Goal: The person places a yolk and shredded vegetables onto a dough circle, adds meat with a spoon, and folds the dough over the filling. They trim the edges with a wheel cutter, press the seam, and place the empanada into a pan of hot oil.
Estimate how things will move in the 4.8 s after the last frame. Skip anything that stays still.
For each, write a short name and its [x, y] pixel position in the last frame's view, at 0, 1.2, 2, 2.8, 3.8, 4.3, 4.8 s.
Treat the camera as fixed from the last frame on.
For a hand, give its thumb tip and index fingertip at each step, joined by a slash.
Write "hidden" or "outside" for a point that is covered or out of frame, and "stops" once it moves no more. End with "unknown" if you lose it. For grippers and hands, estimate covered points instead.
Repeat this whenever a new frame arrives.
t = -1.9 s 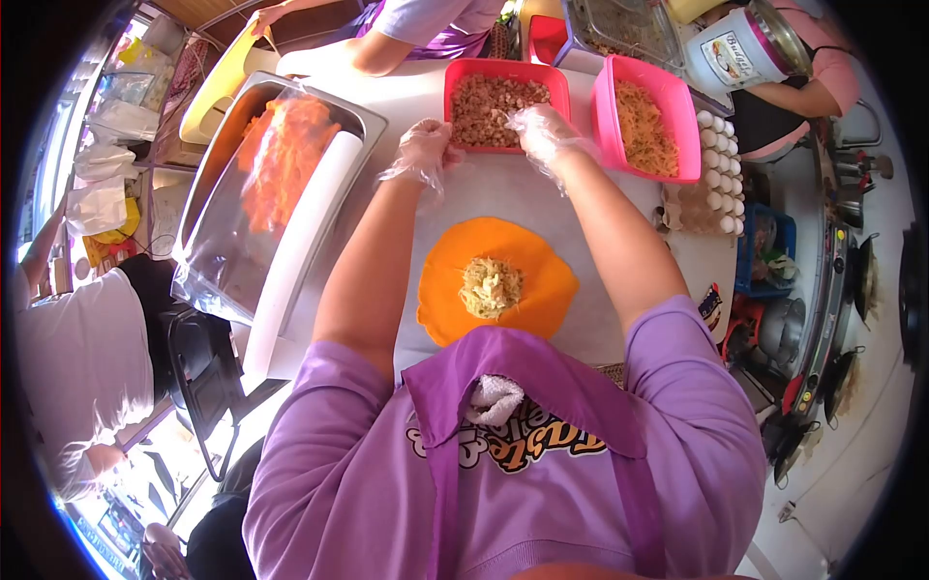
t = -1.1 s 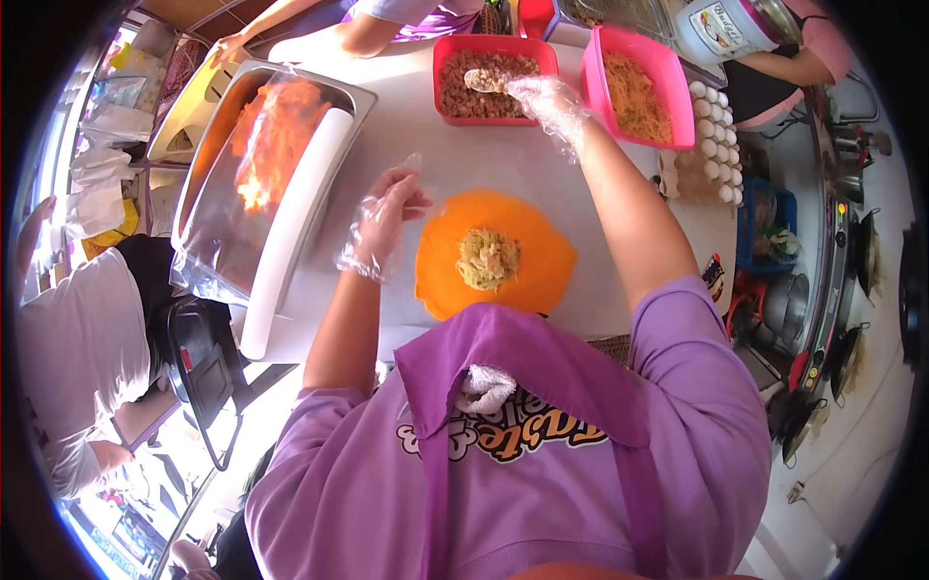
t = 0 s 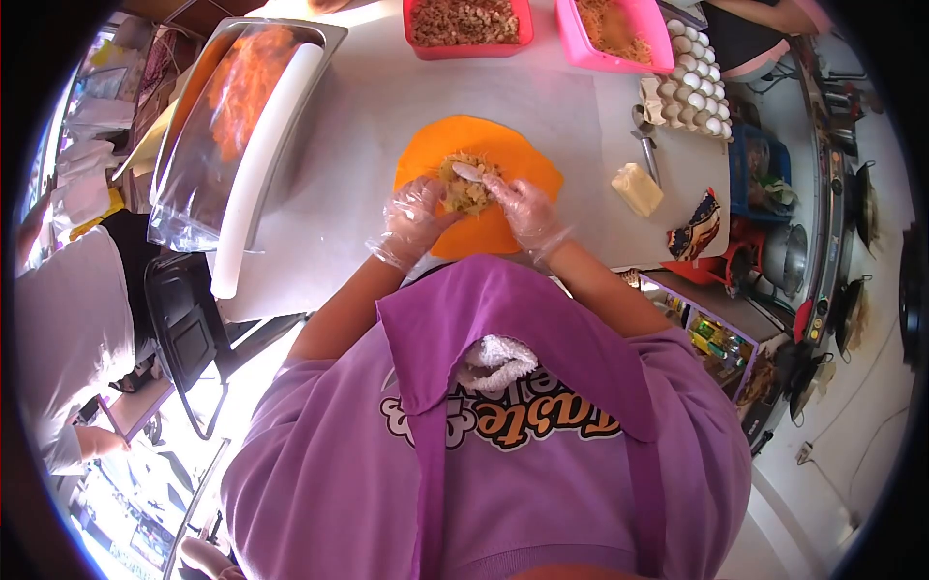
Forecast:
white plastic spoon: [476, 175] [473, 38] [467, 21] [483, 90] [479, 177] [510, 49] [467, 20]
left hand: [458, 217]/[442, 196] [405, 81]/[411, 36] [394, 140]/[393, 98] [369, 193]/[372, 154] [467, 215]/[448, 157] [450, 188]/[418, 128] [430, 71]/[403, 26]
right hand: [506, 203]/[486, 180] [475, 40]/[477, 44] [483, 23]/[477, 23] [516, 104]/[501, 95] [509, 205]/[490, 186] [530, 57]/[520, 65] [475, 21]/[470, 22]

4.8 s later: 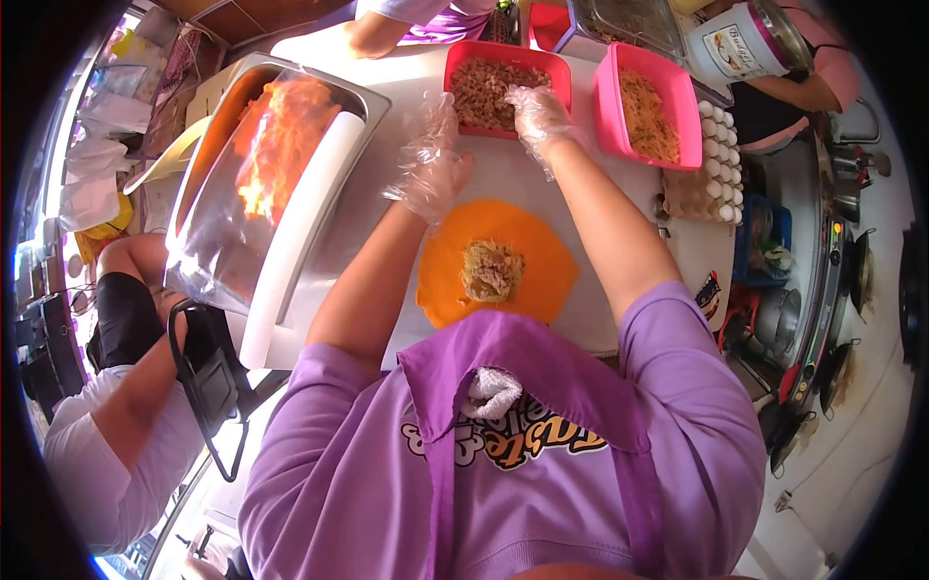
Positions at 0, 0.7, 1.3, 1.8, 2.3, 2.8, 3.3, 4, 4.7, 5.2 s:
white plastic spoon: [509, 96] [510, 83] [516, 140] [504, 260] [505, 260] [533, 212] [537, 123] [549, 126] stops
left hand: [470, 155]/[448, 101] [446, 218]/[433, 169] [424, 284]/[416, 245] [471, 310]/[461, 251] [505, 307]/[465, 242] [429, 274]/[445, 239] [443, 324]/[439, 293] [462, 315]/[457, 288] [477, 303]/[454, 247] [492, 304]/[496, 230]
right hand: [519, 100]/[512, 97] [529, 94]/[528, 93] [539, 162]/[532, 156] [536, 290]/[519, 273] [537, 298]/[521, 279] [558, 256]/[551, 231] [560, 150]/[549, 125] [509, 304]/[517, 293] [505, 289]/[515, 256] [493, 298]/[487, 244]

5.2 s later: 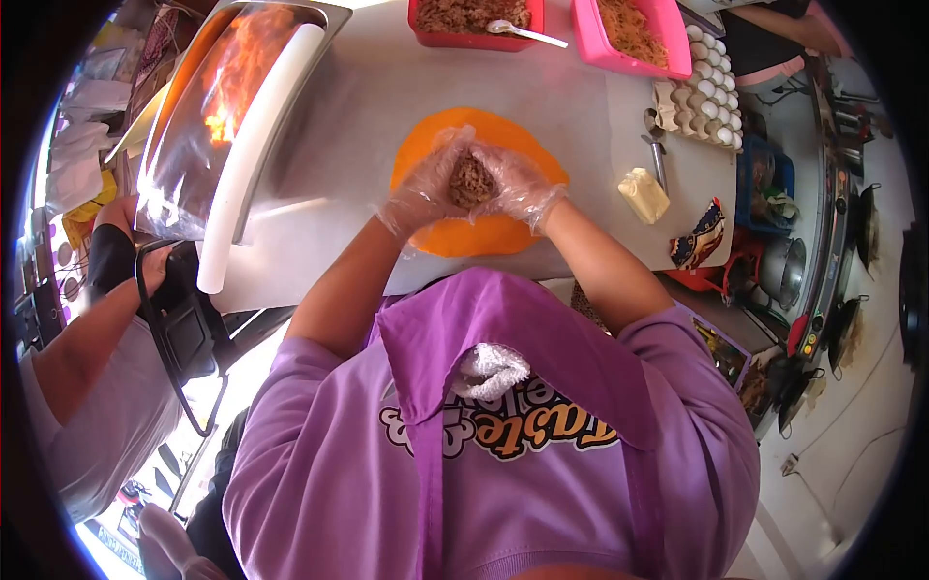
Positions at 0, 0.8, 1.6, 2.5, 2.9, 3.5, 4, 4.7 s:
left hand: [471, 216]/[470, 131] [423, 193]/[400, 140] [427, 217]/[406, 163] [407, 218]/[389, 172] [394, 221]/[372, 181] [373, 233]/[347, 195] unknown
right hand: [471, 208]/[462, 150] [469, 201]/[457, 163] [500, 203]/[500, 163] [515, 182]/[509, 167] [488, 156]/[476, 139] [417, 181]/[408, 173] [422, 158]/[407, 144] [449, 191]/[441, 176]

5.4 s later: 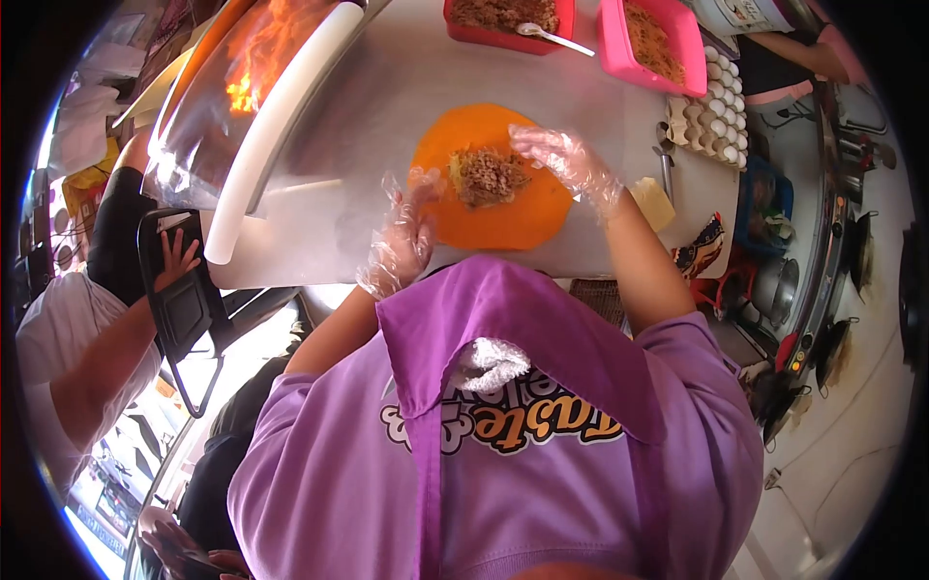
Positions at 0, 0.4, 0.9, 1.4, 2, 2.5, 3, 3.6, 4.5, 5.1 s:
left hand: [428, 223]/[429, 182] [458, 197]/[440, 145] [445, 204]/[435, 146] [462, 197]/[439, 135] [444, 228]/[449, 185] [408, 188]/[409, 171] [389, 292]/[402, 245] [430, 276]/[446, 249] [405, 243]/[428, 238] [404, 249]/[426, 237]
right hand: [531, 153]/[512, 147] [525, 196]/[520, 169] [535, 175]/[527, 161] [531, 177]/[531, 162] [534, 179]/[531, 163] [536, 180]/[534, 179] [537, 192]/[535, 170] [480, 222]/[505, 163] [512, 227]/[510, 227] [500, 232]/[494, 217]

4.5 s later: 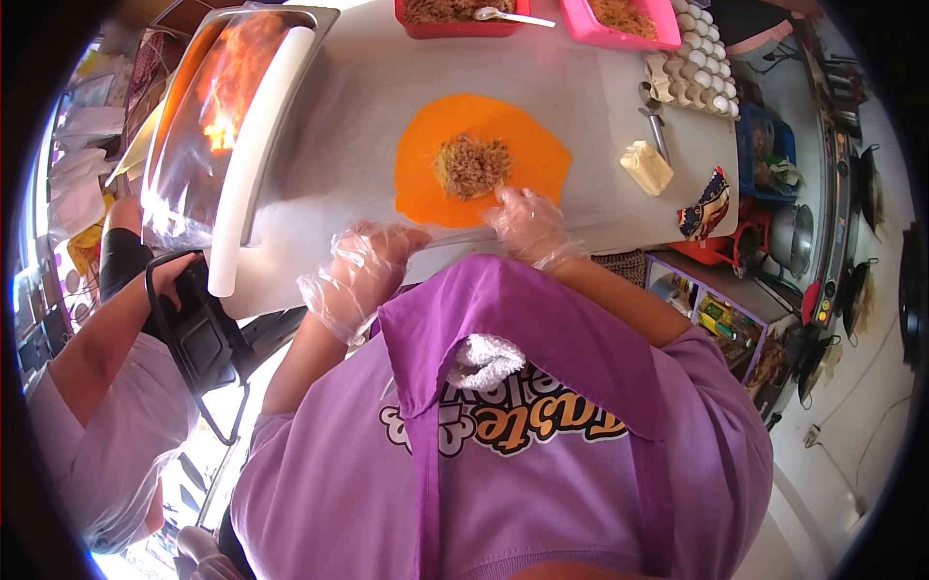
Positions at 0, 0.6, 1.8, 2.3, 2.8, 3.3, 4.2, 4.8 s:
orange dough circle: [478, 161] [478, 161] [456, 138] [480, 158] stops
clear plastic sheet: [470, 151] [469, 150] [441, 135] [463, 160] stops
left hand: [396, 248]/[418, 239] [395, 254]/[415, 239] [345, 159]/[345, 116] [416, 178]/[436, 130] [447, 184]/[468, 130] [436, 166]/[468, 114] [445, 213]/[447, 146] [509, 151]/[519, 127]
right hand: [503, 214]/[502, 214] [492, 221]/[485, 207] [483, 172]/[478, 165] [483, 230]/[476, 219] [482, 231]/[475, 220] [487, 229]/[486, 224] [487, 231]/[486, 226] [484, 218]/[480, 216]

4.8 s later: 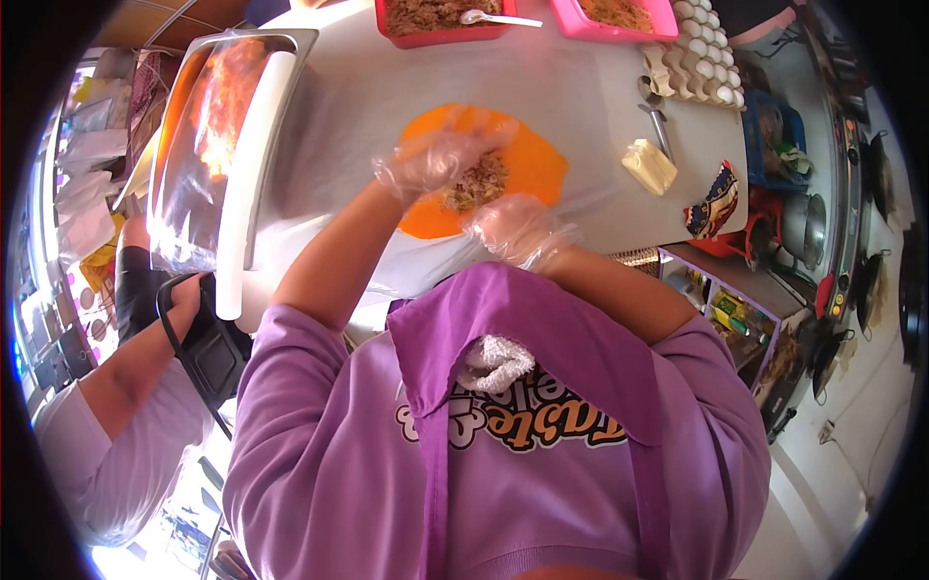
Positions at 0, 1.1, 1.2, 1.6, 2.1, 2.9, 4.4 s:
orange dough circle: [480, 171] [471, 169] [470, 170] [447, 156] [438, 152] [436, 150] [462, 134]
clear plastic sheet: [463, 171] [453, 170] [452, 169] [434, 136] [417, 136] [417, 134] [448, 119]
left hand: [499, 162]/[512, 135] [465, 149]/[498, 133] [439, 135]/[476, 113] [365, 175]/[371, 156] [461, 254]/[474, 234] [470, 230]/[484, 205] [459, 170]/[447, 107]
right hand: [480, 231]/[477, 228] [486, 217]/[472, 218] [487, 210]/[473, 211] [472, 171]/[466, 162] [466, 164]/[458, 150] [465, 146]/[459, 142] [465, 141]/[467, 99]

